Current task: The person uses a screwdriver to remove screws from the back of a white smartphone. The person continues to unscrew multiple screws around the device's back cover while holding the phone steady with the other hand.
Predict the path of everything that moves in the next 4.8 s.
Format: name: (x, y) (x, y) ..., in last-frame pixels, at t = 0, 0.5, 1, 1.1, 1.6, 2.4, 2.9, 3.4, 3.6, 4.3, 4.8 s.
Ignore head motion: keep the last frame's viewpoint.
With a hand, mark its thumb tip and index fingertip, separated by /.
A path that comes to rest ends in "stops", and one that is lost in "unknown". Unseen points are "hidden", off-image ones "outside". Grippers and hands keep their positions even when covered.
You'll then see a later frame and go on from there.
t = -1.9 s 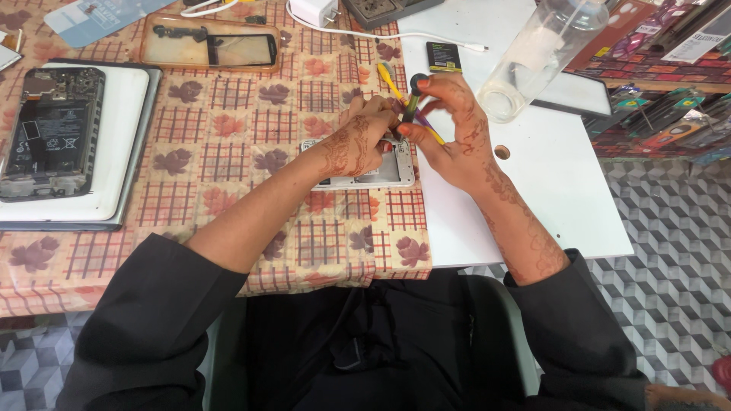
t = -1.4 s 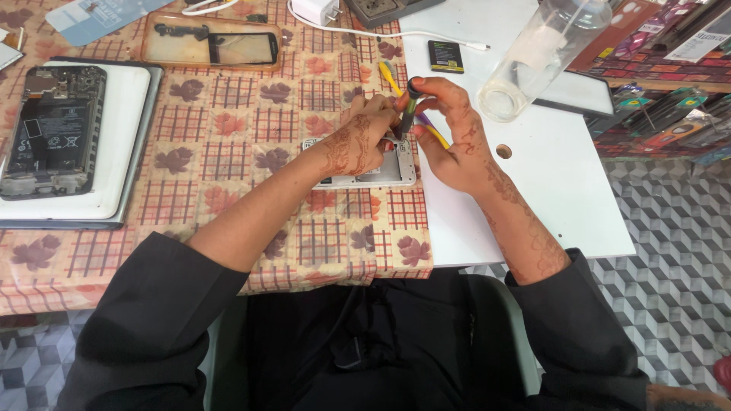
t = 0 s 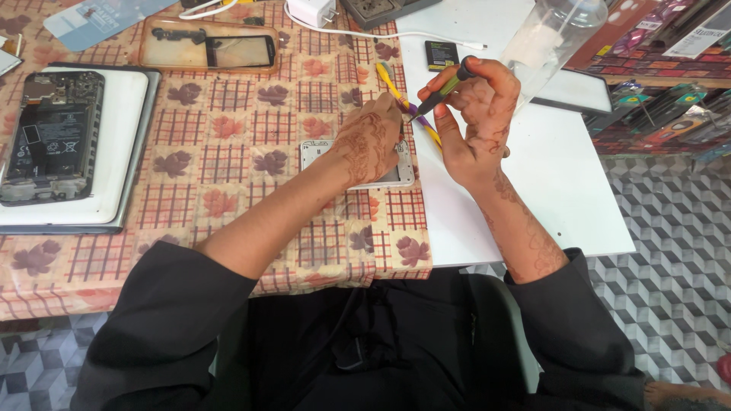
black and green screwdriver: (443, 90) (442, 91) (441, 89) (439, 88) (437, 89) (428, 98) (418, 104) (425, 103) (427, 103) (422, 105) (418, 110)
left hand: (389, 153)/(392, 134) (385, 150)/(390, 127) (331, 113)/(322, 115) (306, 120)/(293, 117) (260, 109)/(259, 108) (353, 120)/(337, 101) (365, 154)/(360, 127) (369, 153)/(362, 133) stops
right hand: (437, 107)/(471, 70) (435, 107)/(468, 72) (434, 105)/(467, 68) (433, 105)/(466, 66) (431, 107)/(460, 68) (428, 113)/(449, 70) (422, 116)/(432, 70) (425, 117)/(441, 75) (428, 118)/(443, 75) (420, 120)/(437, 78) (415, 123)/(431, 87)

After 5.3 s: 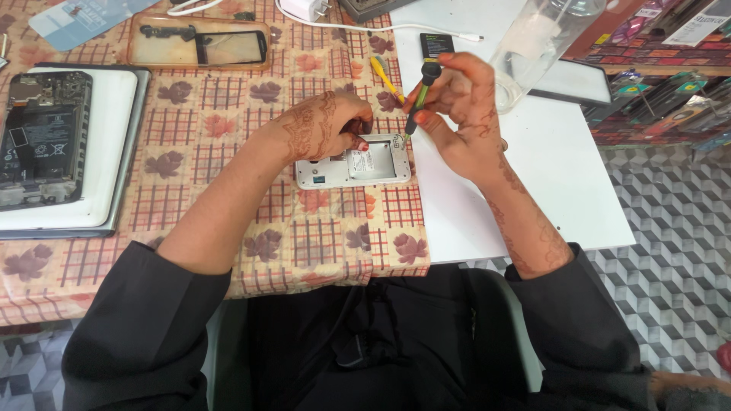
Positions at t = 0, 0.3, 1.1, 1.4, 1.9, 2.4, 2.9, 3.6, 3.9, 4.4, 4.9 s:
black and green screwdriver: (419, 102) (419, 105) (421, 97) (422, 96) (421, 96) (426, 94) (428, 93) (437, 92) (447, 88) (444, 91) (441, 96)
left hand: (366, 151)/(363, 129) (366, 150)/(364, 130) (367, 149)/(364, 129) (367, 149)/(364, 130) (366, 149)/(364, 129) (366, 148)/(364, 129) (385, 144)/(398, 131) (400, 153)/(401, 144) (313, 127)/(313, 114) (276, 102)/(271, 90) (280, 107)/(281, 100)
right hand: (414, 114)/(441, 57) (408, 118)/(433, 60) (419, 111)/(437, 58) (426, 109)/(441, 52) (424, 114)/(445, 43) (423, 110)/(451, 43) (429, 110)/(456, 53) (437, 105)/(477, 49) (444, 99)/(490, 50) (440, 101)/(485, 53) (438, 105)/(469, 61)

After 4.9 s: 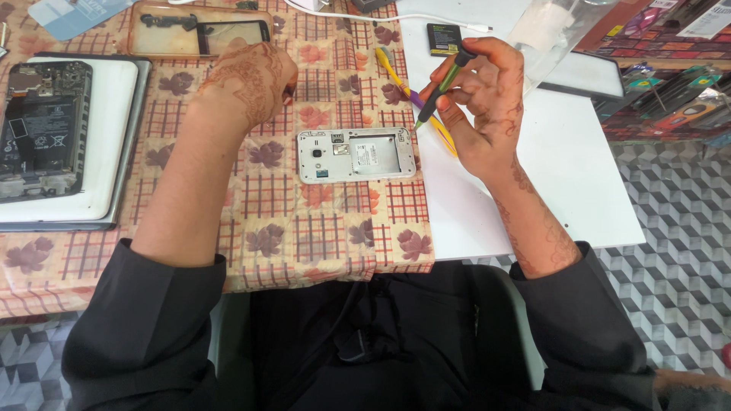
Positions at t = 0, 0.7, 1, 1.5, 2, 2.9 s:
black and green screwdriver: (442, 88) (441, 90) (441, 92) (432, 110) (428, 114) (428, 116)
left hand: (277, 99)/(278, 91) (271, 108)/(256, 92) (271, 109)/(253, 91) (298, 85)/(289, 75) (357, 131)/(348, 114) (357, 131)/(347, 116)
right hand: (439, 97)/(471, 52) (438, 99)/(469, 54) (437, 101)/(468, 54) (427, 116)/(458, 65) (423, 121)/(446, 73) (424, 126)/(446, 77)

